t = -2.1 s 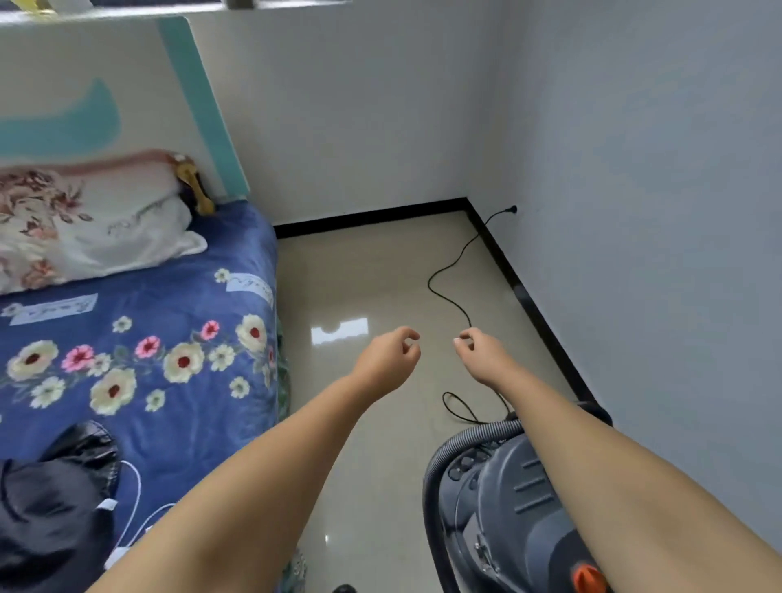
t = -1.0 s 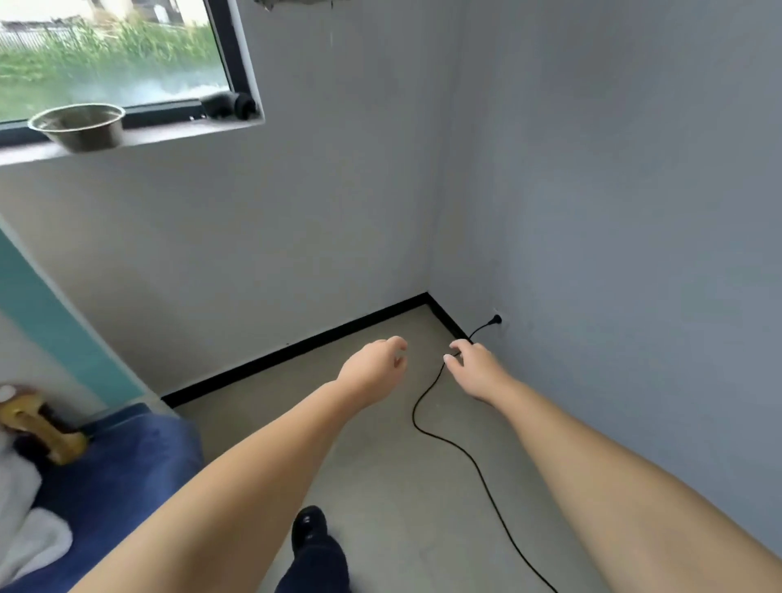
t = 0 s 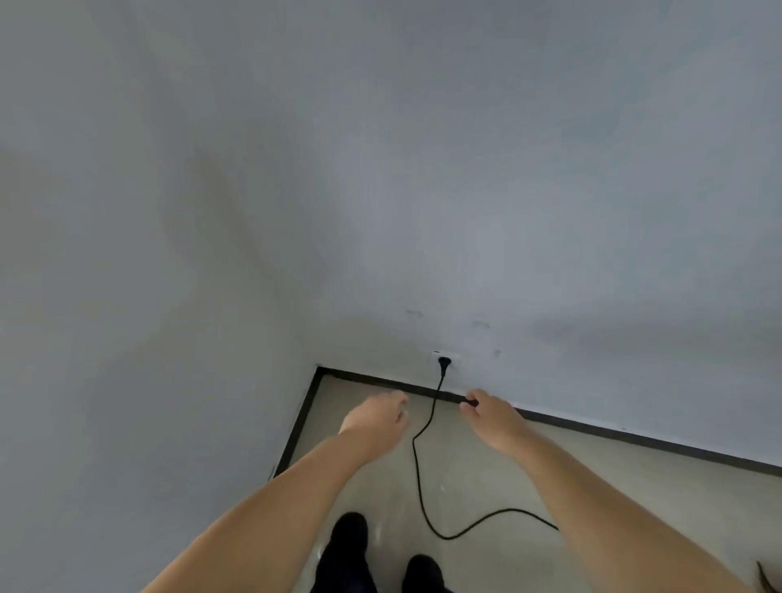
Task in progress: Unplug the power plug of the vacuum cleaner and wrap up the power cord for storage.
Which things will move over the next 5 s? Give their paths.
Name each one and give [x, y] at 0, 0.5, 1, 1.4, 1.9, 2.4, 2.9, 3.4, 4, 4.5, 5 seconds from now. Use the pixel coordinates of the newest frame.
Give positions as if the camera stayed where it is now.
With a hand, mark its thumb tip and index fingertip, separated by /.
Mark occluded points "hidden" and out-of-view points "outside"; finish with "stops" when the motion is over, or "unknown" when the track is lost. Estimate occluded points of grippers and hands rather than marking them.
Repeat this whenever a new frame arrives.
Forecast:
black power cord with plug: [419, 483] [419, 483] [463, 401] [456, 416] [459, 417] [542, 359] outside outside hidden outside hidden
left hand: [402, 405]/[405, 396] [414, 376]/[422, 371] [410, 356]/[435, 339] [410, 356]/[437, 338] [449, 407]/[453, 412] [542, 325]/[529, 337] [604, 309]/[560, 316] outside unknown
right hand: [464, 400]/[467, 396] [449, 364]/[446, 371] [444, 362]/[438, 371] [444, 376]/[438, 386] [486, 353]/[475, 355] [575, 349]/[586, 336] outside outside unknown

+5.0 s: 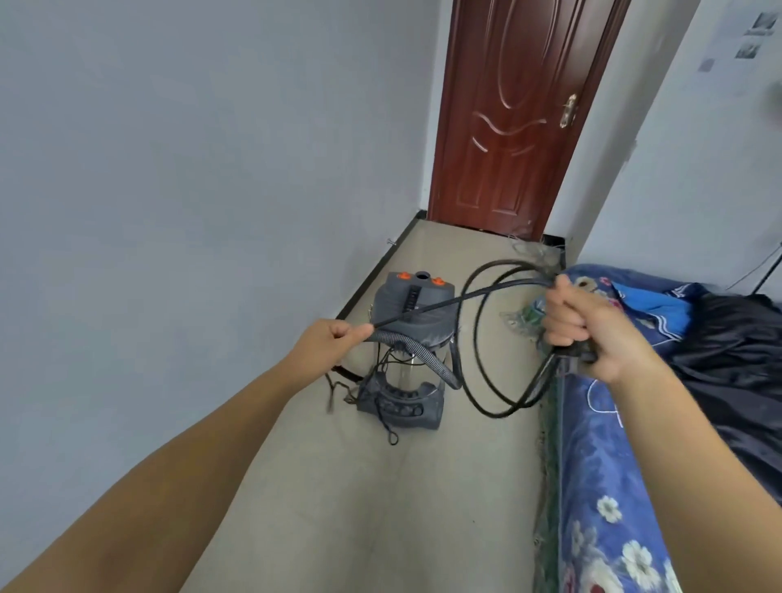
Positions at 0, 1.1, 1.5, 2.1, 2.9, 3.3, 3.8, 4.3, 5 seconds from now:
black power cord with plug: [501, 324] [539, 298] [560, 298] [440, 283] [462, 263] [439, 287] [433, 295] [431, 316] [422, 309]
left hand: [372, 325]/[341, 347] [396, 289]/[392, 329] [396, 350]/[394, 361] [437, 274]/[430, 278] [451, 259]/[450, 262] [433, 289]/[435, 287] [433, 292]/[432, 296] [407, 298]/[407, 300] [406, 302]/[403, 305]
right hand: [556, 275]/[561, 301] [592, 246]/[580, 270] [604, 249]/[602, 258] [426, 266]/[430, 276] [459, 254]/[462, 256] [428, 287]/[438, 294] [428, 302]/[437, 300] [431, 313]/[441, 309] [419, 304]/[420, 303]

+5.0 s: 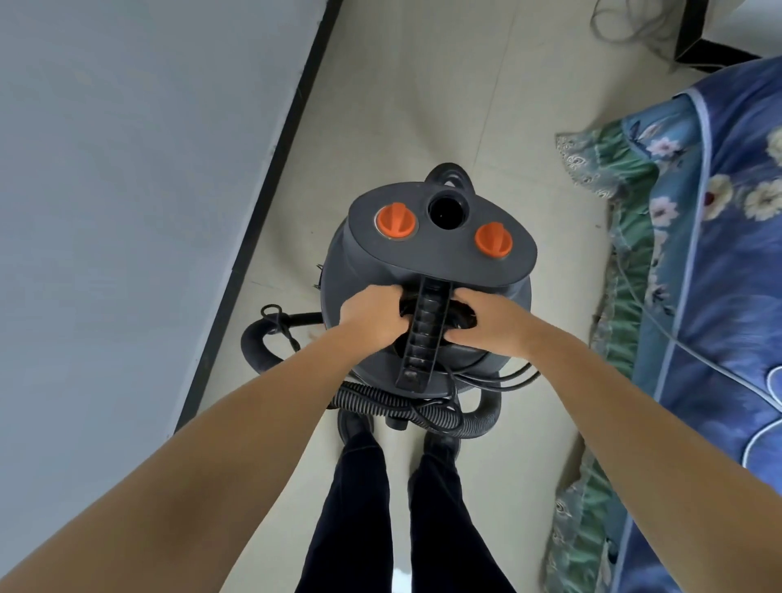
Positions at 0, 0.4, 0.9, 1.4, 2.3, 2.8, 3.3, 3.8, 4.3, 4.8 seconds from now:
black power cord with plug: [450, 336] [420, 326] [467, 233] stops
gray canister vacuum cleaner with orange knobs: [426, 291] [426, 291] [422, 296] [418, 261] [484, 130] [532, 70] [583, 17] outside outside [748, 22]
left hand: [406, 313]/[397, 309] [360, 302]/[342, 304] [456, 326]/[411, 273] [449, 274]/[417, 209] [522, 82]/[518, 8] outside outside outside outside outside
right hand: [443, 332]/[442, 307] [498, 311]/[502, 316] [470, 290]/[475, 244] [474, 231]/[474, 189] [559, 48]/[568, 15] outside outside outside outside outside

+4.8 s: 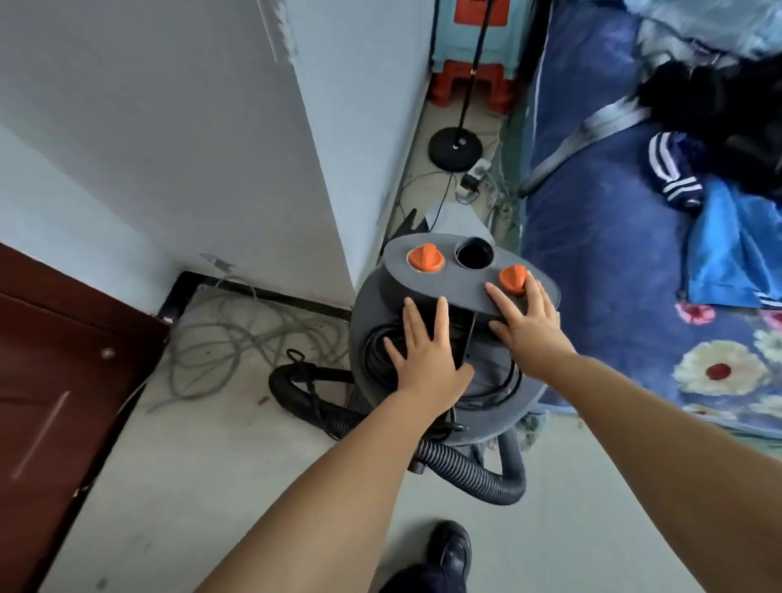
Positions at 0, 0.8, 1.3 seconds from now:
gray canister vacuum cleaner with orange knobs: [450, 340] [459, 239] [465, 252]
left hand: [463, 362]/[437, 295] [474, 253]/[450, 199] [485, 268]/[455, 219]
right hand: [491, 318]/[490, 280] [497, 221]/[494, 189] [502, 230]/[494, 198]

